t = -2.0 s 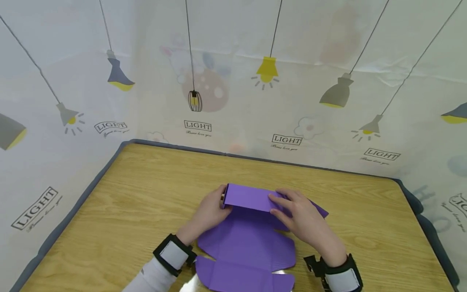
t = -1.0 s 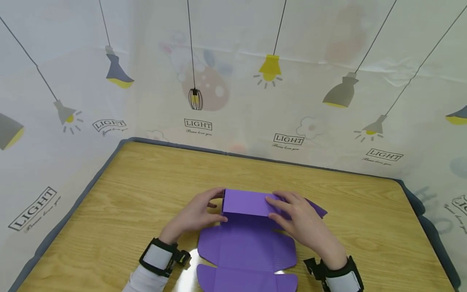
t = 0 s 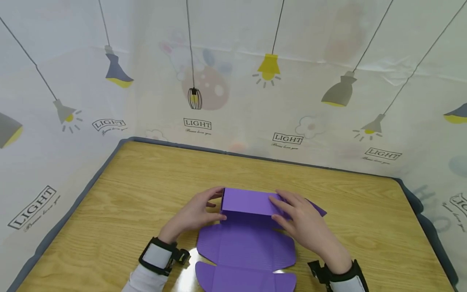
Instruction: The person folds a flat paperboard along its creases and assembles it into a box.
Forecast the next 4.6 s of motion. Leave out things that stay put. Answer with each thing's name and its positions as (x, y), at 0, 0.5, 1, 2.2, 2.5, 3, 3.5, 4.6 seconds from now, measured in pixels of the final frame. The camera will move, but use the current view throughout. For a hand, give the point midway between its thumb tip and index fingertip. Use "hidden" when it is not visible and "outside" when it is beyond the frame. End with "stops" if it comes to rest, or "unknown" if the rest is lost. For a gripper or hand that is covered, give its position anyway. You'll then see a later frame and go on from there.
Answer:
right hand: (270, 204) (279, 210) (280, 208) (274, 209) (275, 208) (277, 211) (283, 215) (280, 216)

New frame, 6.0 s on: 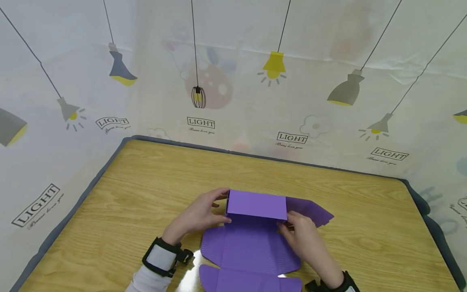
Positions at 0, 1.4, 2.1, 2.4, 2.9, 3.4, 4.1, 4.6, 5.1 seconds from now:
right hand: (277, 221) (287, 212) (301, 207) (301, 210) (299, 232) (295, 235) (290, 233) (287, 233) (287, 225)

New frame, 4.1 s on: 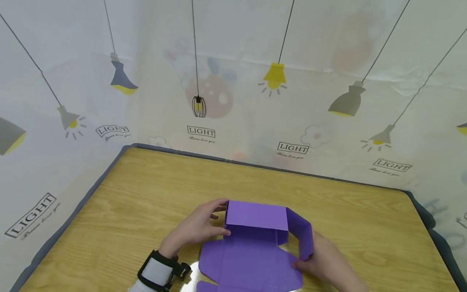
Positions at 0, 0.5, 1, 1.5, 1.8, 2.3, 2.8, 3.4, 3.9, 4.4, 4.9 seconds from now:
purple paperboard box: (252, 246) (252, 247) (252, 248) (251, 248) (251, 249) (253, 249) (255, 251) (259, 253) stops
left hand: (232, 212) (232, 212) (232, 213) (232, 212) (232, 212) (233, 212) (235, 215) (239, 218) stops
right hand: (292, 245) (289, 245) (288, 237) (282, 232) (279, 231) (276, 225) (274, 230) (282, 226) (288, 224) (291, 224) (292, 224)

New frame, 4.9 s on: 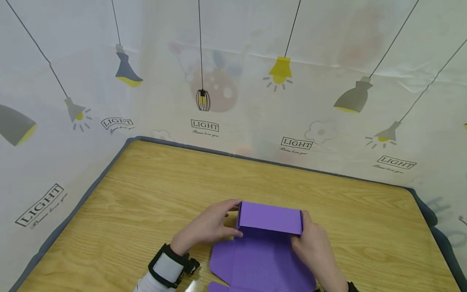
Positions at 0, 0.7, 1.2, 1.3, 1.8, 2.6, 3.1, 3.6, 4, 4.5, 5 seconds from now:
purple paperboard box: (263, 247) (263, 248) (263, 248) (262, 248) (256, 247) (256, 246) (254, 239) (254, 232) (255, 232) (261, 233) (261, 231)
left hand: (245, 214) (245, 215) (244, 213) (242, 212) (239, 211) (238, 210) (233, 203) (231, 198) (240, 196) (240, 203) (237, 213)
right hand: (294, 219) (295, 219) (291, 219) (287, 221) (282, 227) (282, 224) (289, 229) (292, 233) (294, 231) (291, 212) (276, 188)

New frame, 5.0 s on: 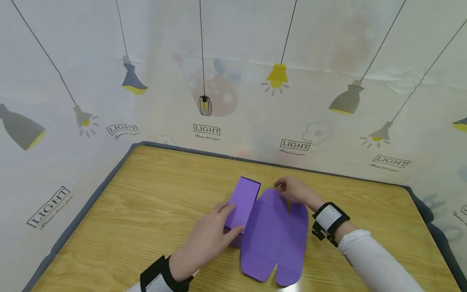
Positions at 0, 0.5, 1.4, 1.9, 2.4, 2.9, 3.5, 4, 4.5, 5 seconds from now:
purple paperboard box: (263, 229) (264, 228) (265, 230) (266, 225) (269, 224) (269, 225) (268, 224) (268, 224) (267, 222) (265, 213)
left hand: (239, 212) (238, 183) (248, 182) (237, 192) (240, 213) (240, 210) (228, 194) (231, 199) (229, 201) (226, 189)
right hand: (276, 189) (304, 202) (301, 242) (298, 211) (279, 189) (280, 185) (312, 211) (303, 223) (302, 218) (303, 204)

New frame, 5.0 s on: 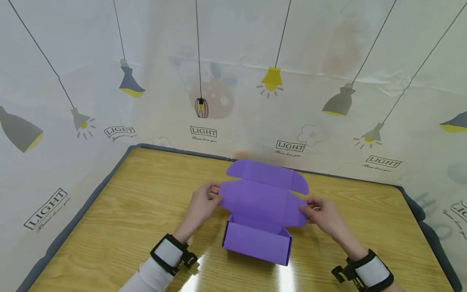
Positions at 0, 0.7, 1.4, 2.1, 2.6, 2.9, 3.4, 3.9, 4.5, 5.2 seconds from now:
purple paperboard box: (261, 213) (254, 203) (249, 202) (250, 203) (250, 201) (249, 199) (249, 199) (248, 202) (248, 206) (247, 208)
left hand: (223, 190) (216, 182) (213, 179) (214, 179) (219, 182) (223, 183) (224, 184) (225, 187) stops
right hand: (298, 204) (294, 192) (290, 192) (291, 192) (288, 193) (286, 194) (281, 196) (278, 195) (276, 198) (275, 196)

